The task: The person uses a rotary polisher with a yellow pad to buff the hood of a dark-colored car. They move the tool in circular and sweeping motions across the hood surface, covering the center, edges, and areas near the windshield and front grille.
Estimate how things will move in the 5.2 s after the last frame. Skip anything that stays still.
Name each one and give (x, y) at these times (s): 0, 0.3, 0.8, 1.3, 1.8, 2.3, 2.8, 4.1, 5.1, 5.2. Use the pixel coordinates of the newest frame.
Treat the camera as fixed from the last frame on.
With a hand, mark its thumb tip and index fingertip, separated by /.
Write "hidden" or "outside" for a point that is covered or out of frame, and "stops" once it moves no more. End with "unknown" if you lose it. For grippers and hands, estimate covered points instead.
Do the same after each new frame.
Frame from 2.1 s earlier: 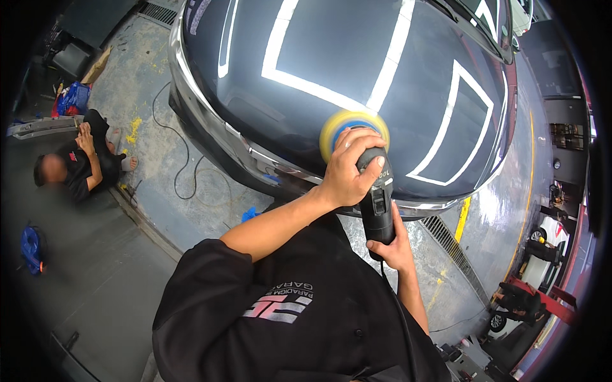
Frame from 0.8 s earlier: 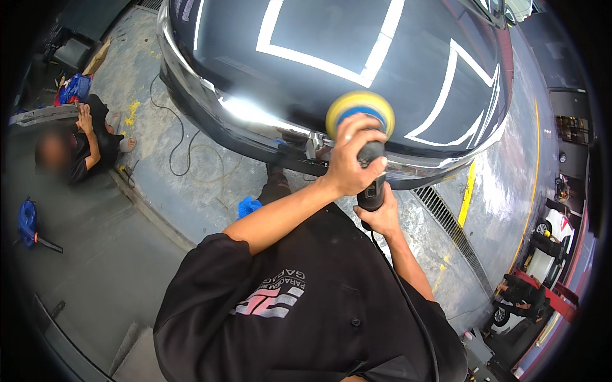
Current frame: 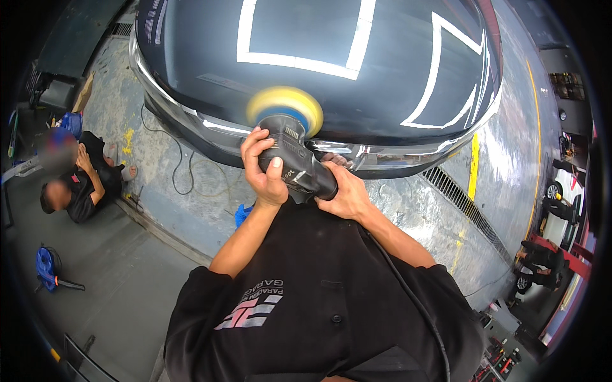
black rotary polisher with yellow pad: (290, 148) (328, 154) (376, 151) (376, 152) (318, 149) (394, 152) (375, 155) (398, 145) (363, 143) (367, 144)
left hand: (278, 159)/(271, 140) (327, 168)/(318, 150) (389, 174)/(382, 158) (382, 172)/(372, 161) (315, 166)/(301, 156) (405, 175)/(395, 163) (382, 168)/(371, 159) (407, 174)/(397, 168) (360, 172)/(347, 165) (363, 172)/(350, 166)
right hand: (319, 198)/(325, 163) (350, 202)/(354, 169) (385, 203)/(393, 171) (387, 203)/(395, 173) (355, 197)/(357, 162) (405, 207)/(414, 177) (399, 198)/(401, 167) (423, 190)/(427, 158) (396, 193)/(405, 155) (398, 195)/(408, 158)

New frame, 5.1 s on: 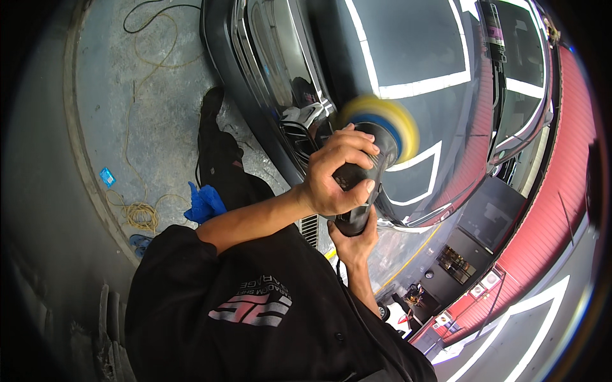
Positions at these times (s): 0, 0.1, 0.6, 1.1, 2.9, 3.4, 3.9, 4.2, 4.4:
black rotary polisher with yellow pad: (368, 160) (370, 165) (368, 157) (366, 155) (380, 163) (381, 163) (396, 199) (408, 199) (408, 197)
left hand: (366, 182)/(366, 166) (369, 186)/(368, 170) (363, 182)/(363, 163) (360, 182)/(358, 161) (372, 196)/(373, 178) (382, 198)/(383, 178) (418, 194)/(417, 184) (334, 116)/(326, 102) (336, 117)/(330, 105)
right hand: (330, 222)/(367, 200) (331, 225)/(368, 204) (326, 221)/(364, 200) (327, 217)/(364, 197) (334, 225)/(371, 206) (333, 225)/(367, 206) (375, 248)/(365, 226) (388, 248)/(369, 222) (388, 247)/(369, 221)

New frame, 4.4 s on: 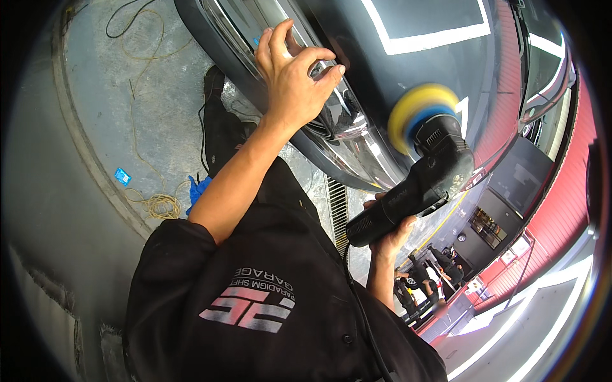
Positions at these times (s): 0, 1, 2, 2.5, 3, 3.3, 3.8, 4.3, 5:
black rotary polisher with yellow pad: (437, 162) (436, 155) (416, 118) (413, 111) (421, 93) (429, 125) (425, 110) (433, 105) (430, 117)
left hand: (339, 72)/(329, 60) (341, 71)/(332, 61) (409, 189)/(370, 104) (409, 190)/(366, 82) (413, 178)/(358, 67) (421, 206)/(381, 97) (414, 198)/(370, 84) (418, 195)/(373, 77) (415, 198)/(386, 90)
right hand: (416, 223)/(394, 191) (411, 217)/(389, 186) (371, 193)/(406, 172) (378, 192)/(408, 170) (378, 190)/(411, 168) (378, 196)/(413, 174) (376, 198)/(412, 174) (373, 199)/(412, 173) (370, 201)/(412, 174)

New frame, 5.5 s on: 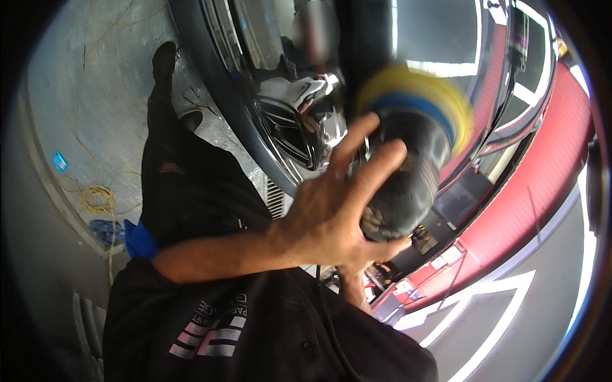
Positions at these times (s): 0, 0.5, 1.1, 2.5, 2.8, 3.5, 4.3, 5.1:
black rotary polisher with yellow pad: (406, 153) (368, 141) (360, 167) (381, 62) (389, 56) (405, 83) (420, 77) (338, 152)
left hand: (393, 237)/(398, 136) (379, 219)/(385, 125) (356, 235)/(385, 220) (391, 179)/(397, 166) (462, 150)/(433, 151) (463, 202)/(430, 194) (486, 165)/(492, 186) (452, 107)/(478, 111)
right hand: (323, 223)/(370, 195) (309, 205)/(349, 180) (267, 206)/(290, 180) (196, 41)/(268, 48) (190, 38)/(266, 41) (202, 51)/(275, 53) (220, 41)/(285, 48) (276, 147)/(316, 154)

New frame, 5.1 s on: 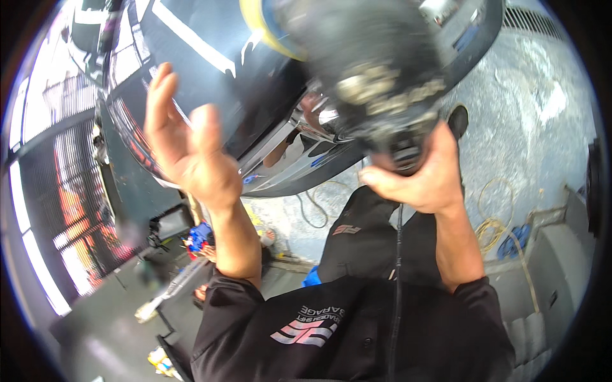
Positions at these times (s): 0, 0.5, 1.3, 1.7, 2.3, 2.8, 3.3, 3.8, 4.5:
black rotary polisher with yellow pad: (373, 67) outside outside outside outside outside (423, 97) (431, 266) hidden
left hand: (194, 111)/(159, 79) (290, 104)/(225, 80) (290, 96)/(216, 89) (297, 84)/(237, 73) (306, 75)/(239, 71) (473, 142)/(389, 64) (496, 245)/(441, 145) (459, 319)/(462, 260) (84, 64)/(88, 63)
right hand: (365, 174)/(386, 95) (459, 109)/(456, 50) (487, 105)/(469, 41) (490, 108)/(470, 44) (487, 111)/(465, 46) (480, 98)/(464, 36) (498, 194)/(489, 129) (473, 323)/(478, 254) unknown

